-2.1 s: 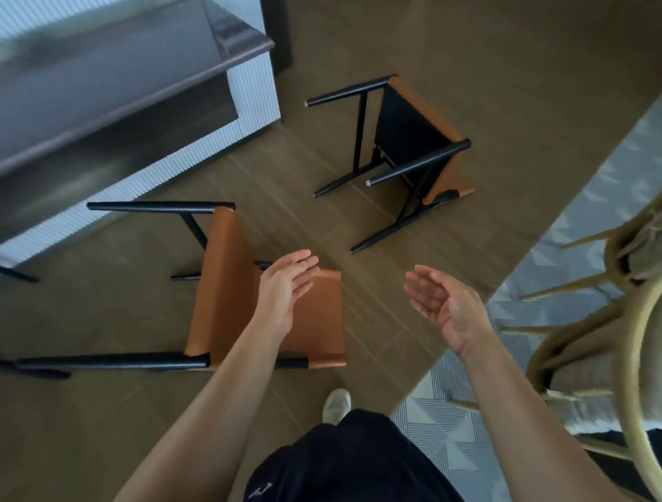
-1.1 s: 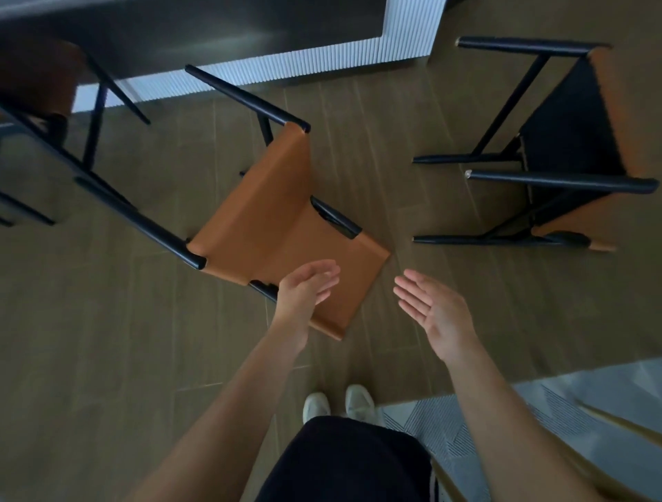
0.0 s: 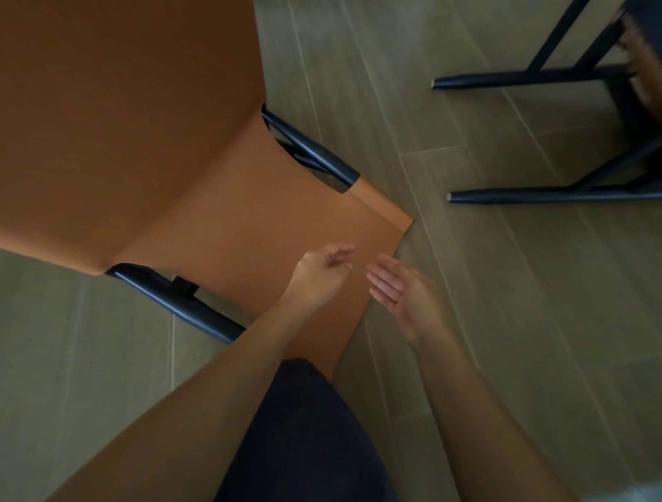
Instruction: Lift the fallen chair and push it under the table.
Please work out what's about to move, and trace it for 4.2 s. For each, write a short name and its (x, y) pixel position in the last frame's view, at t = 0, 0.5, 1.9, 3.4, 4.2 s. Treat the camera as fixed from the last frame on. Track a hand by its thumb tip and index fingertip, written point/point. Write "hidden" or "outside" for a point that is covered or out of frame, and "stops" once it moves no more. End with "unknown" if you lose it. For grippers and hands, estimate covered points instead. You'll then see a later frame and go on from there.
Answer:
tan leather chair with black frame: (171, 171) (171, 171) (188, 181) outside outside
left hand: (346, 265)/(354, 246) (361, 282)/(368, 269) (360, 331)/(350, 286) outside unknown
right hand: (387, 264)/(376, 258) (387, 276)/(379, 269) (372, 297)/(372, 292) outside unknown

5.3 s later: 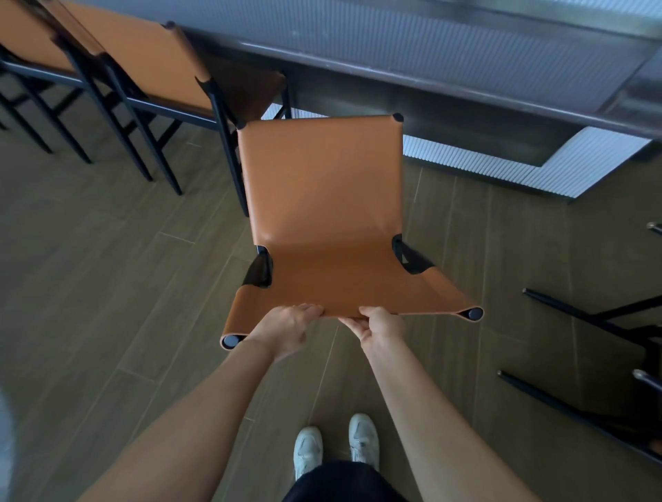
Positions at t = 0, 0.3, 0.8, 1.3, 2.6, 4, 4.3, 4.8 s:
tan leather chair with black frame: (326, 223) (322, 219) (319, 190) (323, 158) (311, 142) (311, 106) (310, 102) (340, 96)
left hand: (298, 322)/(324, 298) (295, 296)/(320, 279) (309, 222)/(311, 220) (305, 172)/(310, 174) (274, 126)/(290, 144) (275, 76)/(279, 83) (278, 71)/(281, 71) (296, 53)/(300, 48)
right hand: (354, 315)/(364, 305) (350, 292)/(361, 285) (344, 223)/(354, 215) (339, 174)/(346, 171) (333, 133)/(336, 145) (361, 81)/(362, 84) (366, 78)/(371, 80) (372, 72)/(379, 72)

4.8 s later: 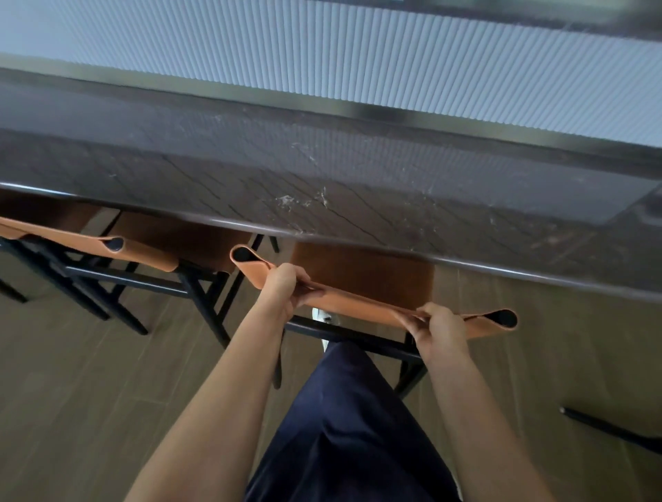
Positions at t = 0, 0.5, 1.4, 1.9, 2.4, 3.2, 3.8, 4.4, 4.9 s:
tan leather chair with black frame: (357, 295) (377, 294) (367, 299) (368, 298) (371, 294) (370, 269) stops
left hand: (304, 283)/(308, 274) (343, 253)/(346, 247) (335, 283)/(334, 273) (339, 281)/(336, 272) (354, 273)/(349, 264) (379, 295)/(385, 287) (490, 392)/(495, 375) (630, 479)/(653, 468) outside
right hand: (414, 308)/(419, 299) (443, 271)/(446, 268) (430, 305)/(439, 299) (432, 301)/(441, 296) (444, 290)/(453, 283) (499, 323)/(488, 315) (653, 480)/(622, 453) outside outside

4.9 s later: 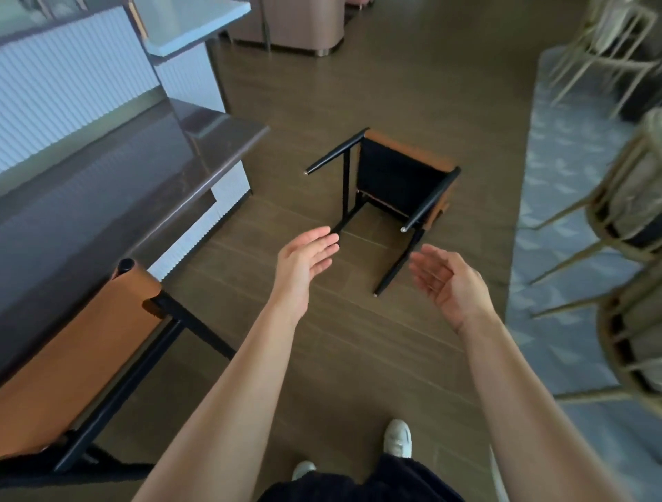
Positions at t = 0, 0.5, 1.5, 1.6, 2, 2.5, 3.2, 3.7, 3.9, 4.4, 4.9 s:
left hand: (327, 241)/(330, 228) (455, 192)/(459, 182) (531, 98)/(534, 93) (533, 92)/(536, 88) (540, 71)/(538, 67) (522, 54)/(521, 51) (507, 32)/(507, 27) (488, 30)/(483, 27) (469, 28)/(463, 28) (450, 23)/(444, 21) (465, 20)/(461, 18)
right hand: (437, 254)/(421, 249) (566, 218)/(549, 215) (599, 115)/(589, 111) (602, 109)/(592, 106) (608, 78)/(598, 77) (580, 52)/(573, 50) (543, 24)/(539, 22) (507, 17)/(506, 15) (486, 15)/(485, 13) (447, 13)/(445, 14) (443, 11)/(444, 12)

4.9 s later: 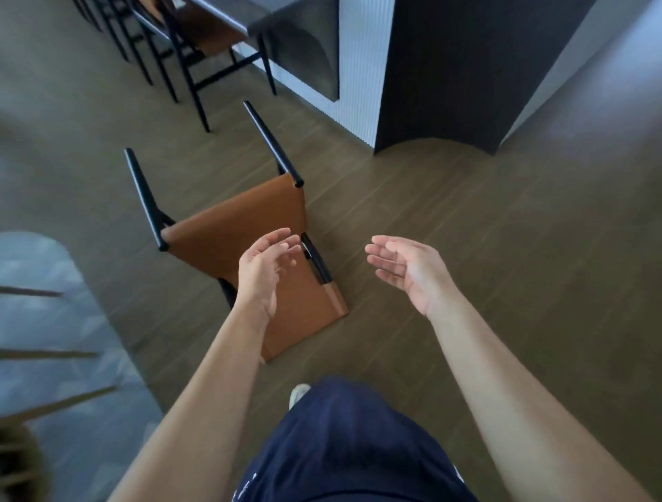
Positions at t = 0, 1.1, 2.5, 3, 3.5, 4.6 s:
tan leather chair with black frame: (253, 243) (253, 243) (253, 243) (253, 243) (265, 266) (235, 230)
left hand: (285, 249)/(290, 233) (261, 307)/(262, 297) (287, 324)/(289, 317) (286, 331)/(290, 322) (290, 333)/(294, 323) (256, 304)/(266, 284)
right hand: (387, 247)/(373, 241) (309, 292)/(301, 293) (316, 325)/(312, 326) (318, 328)/(318, 329) (312, 326)/(313, 326) (290, 289)/(288, 285)

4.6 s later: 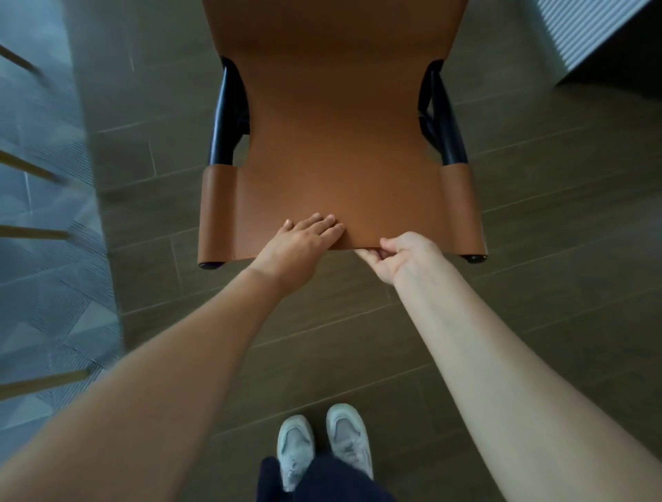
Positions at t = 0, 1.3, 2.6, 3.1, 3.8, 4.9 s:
tan leather chair with black frame: (333, 67) outside outside outside outside outside
left hand: (305, 243)/(340, 215) outside outside outside outside outside
right hand: (380, 247)/(376, 236) outside outside outside outside outside

